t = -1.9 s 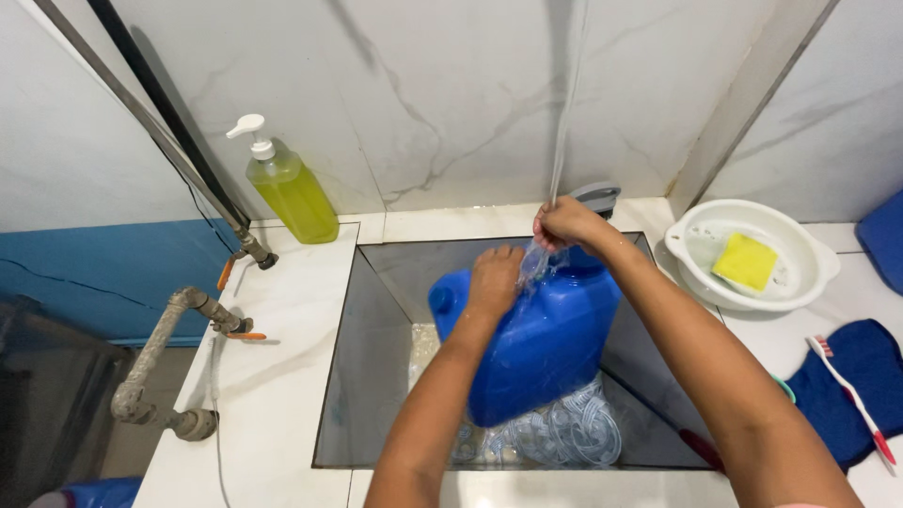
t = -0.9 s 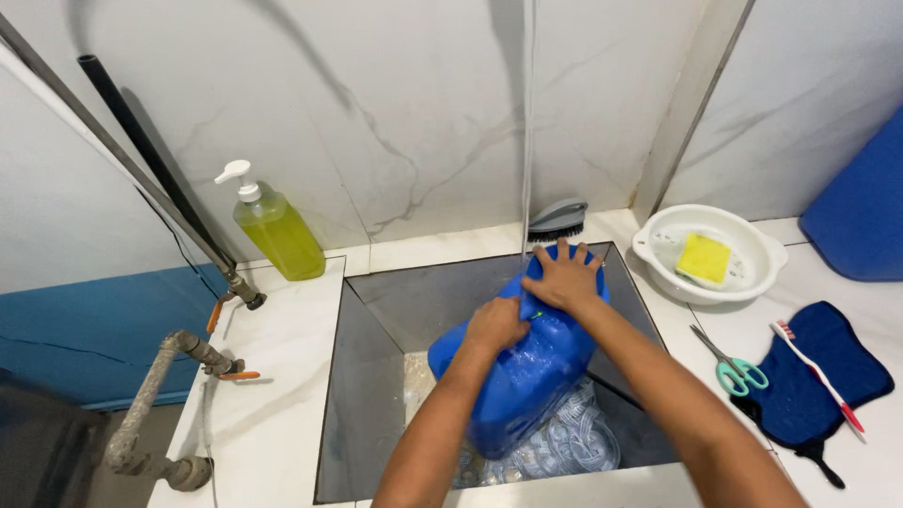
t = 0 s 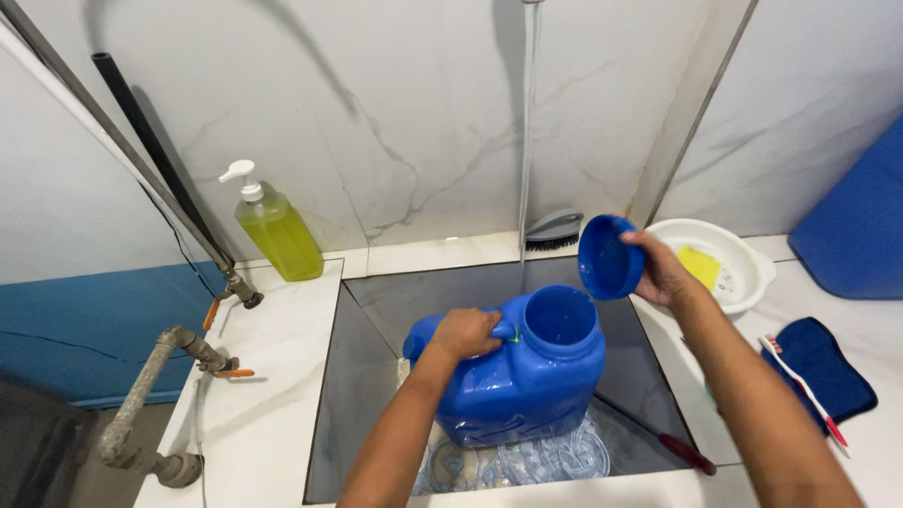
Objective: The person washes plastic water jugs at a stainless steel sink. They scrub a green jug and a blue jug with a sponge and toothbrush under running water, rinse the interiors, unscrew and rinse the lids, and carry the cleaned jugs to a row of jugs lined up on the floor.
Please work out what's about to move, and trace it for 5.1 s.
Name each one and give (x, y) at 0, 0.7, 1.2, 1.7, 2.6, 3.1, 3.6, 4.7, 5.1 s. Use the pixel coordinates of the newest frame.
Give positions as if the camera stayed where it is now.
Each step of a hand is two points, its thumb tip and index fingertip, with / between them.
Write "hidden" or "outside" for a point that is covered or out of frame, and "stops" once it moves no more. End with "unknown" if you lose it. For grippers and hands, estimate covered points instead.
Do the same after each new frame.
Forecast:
blue jug with blue cap: (511, 374) (519, 381) (507, 368) (490, 366) (489, 369) (517, 355) (507, 365) (384, 286) (366, 287)
round blue jug lid: (610, 257) (498, 267) (504, 264) (683, 370) (672, 360) stops
left hand: (499, 342)/(492, 327) (519, 370)/(511, 353) (511, 316)/(490, 305) (478, 313)/(455, 319) (470, 332)/(451, 332) (511, 283)/(502, 282) (491, 319)/(487, 325) (246, 368)/(276, 360) (210, 371)/(242, 362)
right hand: (624, 242)/(601, 229) (529, 232)/(521, 249) (520, 255)/(513, 239) (695, 337)/(690, 336) (513, 244)/(513, 256) (515, 221)/(507, 234) (511, 320)/(500, 281) (495, 178)/(510, 150) (486, 184)/(496, 169)

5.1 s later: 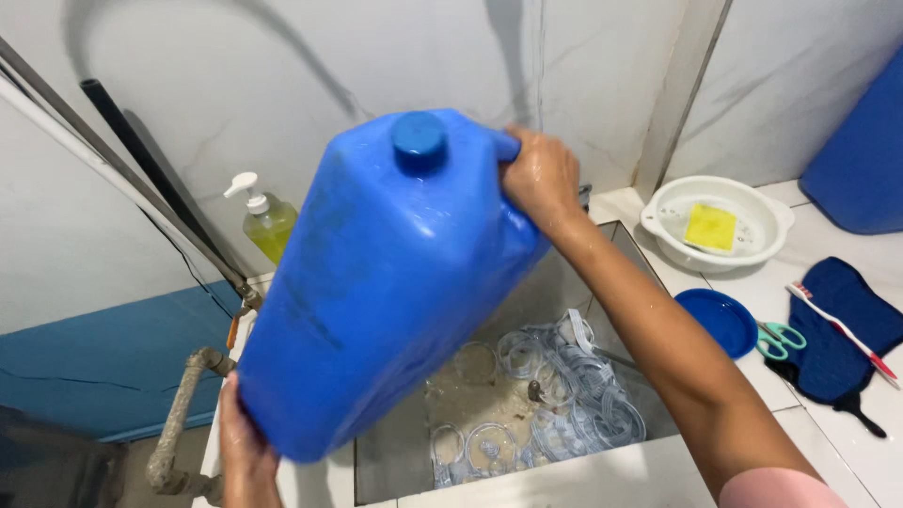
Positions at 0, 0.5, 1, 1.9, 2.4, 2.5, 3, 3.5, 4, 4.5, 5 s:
blue jug with blue cap: (388, 282) (390, 278) (458, 296) (484, 318) (530, 345) (531, 343) (544, 338) (527, 347) (465, 351) (448, 321) (413, 339)
left hand: (243, 385)/(272, 374) (246, 392)/(276, 382) (274, 294)/(286, 274) (400, 255)/(375, 244) (508, 313)/(495, 292) (512, 306)/(499, 282) (527, 288)/(504, 280) (495, 341)/(484, 337) (423, 382)/(417, 367) (374, 313)/(358, 328) (247, 378)/(237, 376)
right hand: (498, 162)/(505, 145) (485, 158)/(495, 153) (553, 262)/(555, 248) (563, 237)/(560, 227) (519, 249)/(517, 254) (521, 233)/(518, 243) (526, 213)/(519, 226) (531, 224)/(531, 236) (516, 257)/(519, 268) (510, 264)/(512, 262) (537, 286)/(520, 271)

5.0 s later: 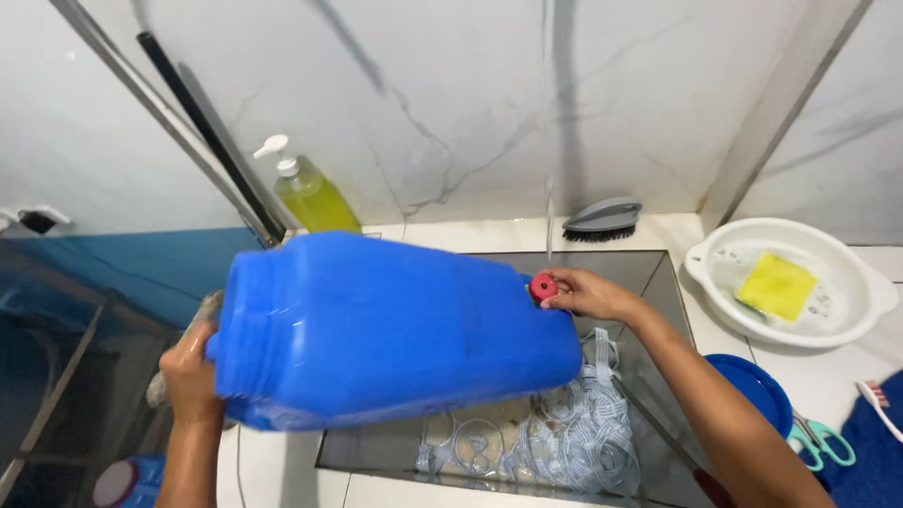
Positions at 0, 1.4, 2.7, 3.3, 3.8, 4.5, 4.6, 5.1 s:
blue jug with blue cap: (395, 332) (544, 356) (507, 206) (524, 283) (529, 279) (464, 229) (476, 214) (551, 257)
orange valve handle: (268, 339) (268, 339) (264, 325) (249, 321) (246, 319) (269, 336) stops
left hand: (231, 334)/(224, 329) (535, 315)/(514, 301) (278, 312)/(271, 304) (235, 296)/(241, 292) (253, 304)/(231, 298) (351, 290)/(350, 270) (362, 287)/(357, 267) (226, 281)/(225, 262)
right hand: (544, 305)/(533, 283) (536, 219)/(526, 231) (573, 249)/(565, 237) (548, 330)/(541, 310) (559, 333)/(551, 308) (521, 322)/(510, 295) (522, 315)/(510, 287) (652, 320)/(654, 285)

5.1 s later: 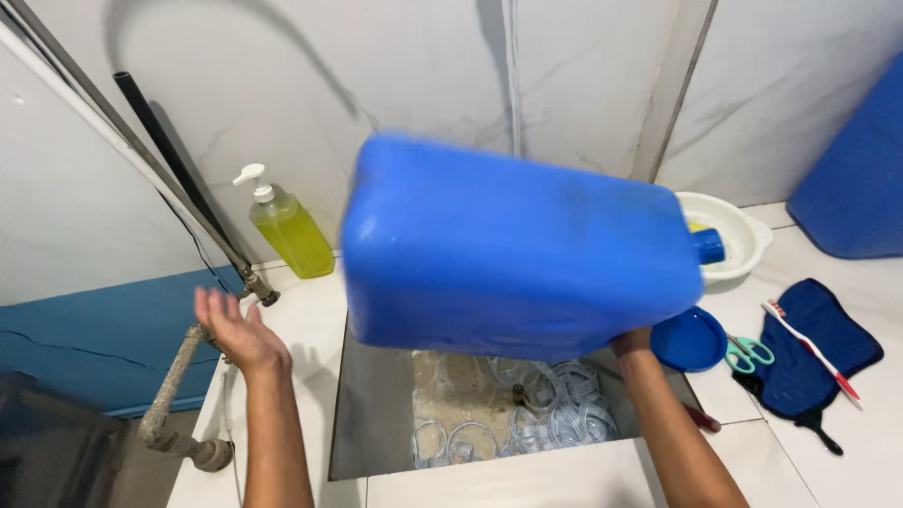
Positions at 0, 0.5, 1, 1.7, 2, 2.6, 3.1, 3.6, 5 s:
blue jug with blue cap: (515, 251) (492, 357) (407, 333) (417, 318) (406, 317) (404, 318) (423, 321) (415, 329) (474, 373)
round blue jug lid: (687, 339) (687, 339) (687, 339) (687, 339) (687, 339) (687, 339) (687, 339) (687, 339) (526, 254)
gray scrub brush: (558, 206) (558, 206) (550, 212) (562, 315) (557, 292) (545, 246) (541, 240) (538, 235) (545, 216)
left hand: (224, 301)/(215, 287) (476, 323)/(471, 318) (309, 374)/(300, 361) (303, 354)/(303, 351) (297, 348)/(294, 352) (303, 349)/(300, 352) (305, 357)/(306, 346) (326, 366)/(331, 353) (448, 363)/(438, 352)
right hand: (606, 288)/(601, 260) (504, 322)/(502, 287) (533, 232)/(539, 205) (506, 282)/(490, 296) (510, 288)/(493, 298) (543, 257)/(522, 262) (526, 246)/(509, 257) (533, 228)/(533, 231) (540, 269)/(537, 251)

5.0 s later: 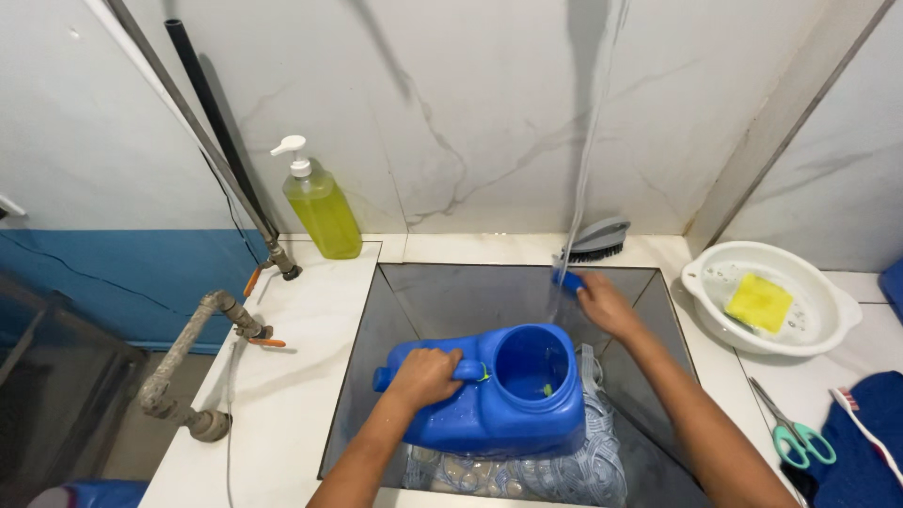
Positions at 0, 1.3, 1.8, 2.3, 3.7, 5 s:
blue jug with blue cap: (487, 395) (545, 398) (500, 383) outside outside outside
round blue jug lid: (567, 281) (625, 395) (555, 361) outside outside hidden
left hand: (461, 379)/(453, 365) (542, 388)/(539, 375) (454, 374)/(442, 360) outside outside outside
right hand: (578, 295)/(578, 274) (596, 342)/(610, 295) (621, 228)/(621, 197) unknown

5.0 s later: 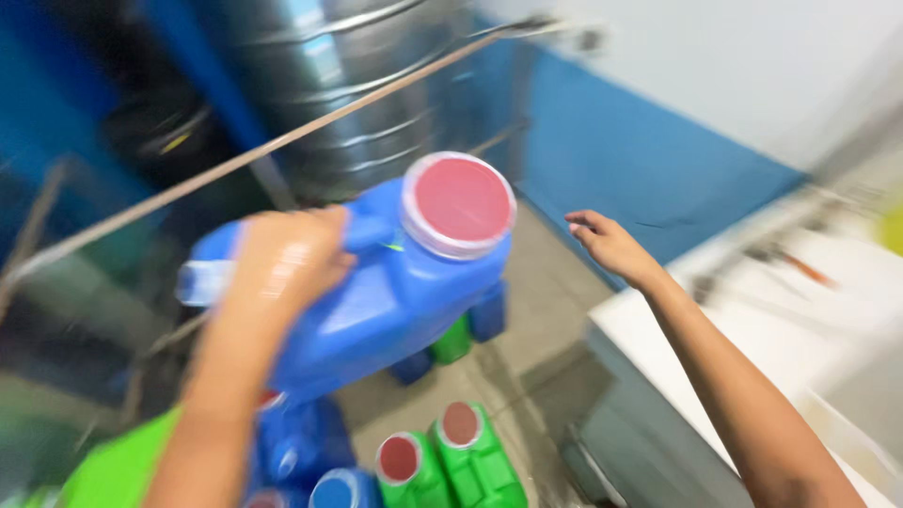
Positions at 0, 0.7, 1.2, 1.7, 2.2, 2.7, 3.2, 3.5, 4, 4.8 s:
blue jug with red lid: (370, 282) outside outside outside outside outside outside outside outside outside
clear plastic lid seal: (457, 206) outside outside outside outside outside outside outside outside hidden
left hand: (350, 264)/(329, 241) outside outside outside outside outside outside outside outside outside
right hand: (575, 232)/(570, 224) outside outside outside outside outside outside outside outside outside

